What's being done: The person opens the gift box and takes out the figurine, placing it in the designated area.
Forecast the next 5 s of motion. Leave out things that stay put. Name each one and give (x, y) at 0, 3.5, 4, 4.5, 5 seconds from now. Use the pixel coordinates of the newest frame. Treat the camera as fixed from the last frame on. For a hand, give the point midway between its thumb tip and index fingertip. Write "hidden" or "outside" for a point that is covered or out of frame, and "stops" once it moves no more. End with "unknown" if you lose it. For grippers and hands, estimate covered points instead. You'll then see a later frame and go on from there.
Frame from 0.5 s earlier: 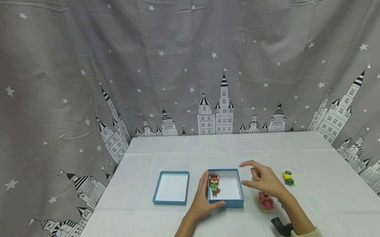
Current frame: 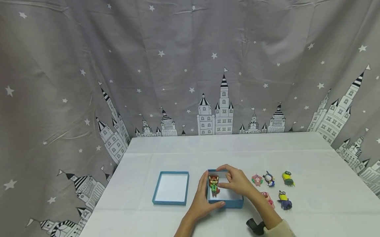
orange fox figurine in a green shirt: (214, 186) hidden hidden hidden (228, 177)

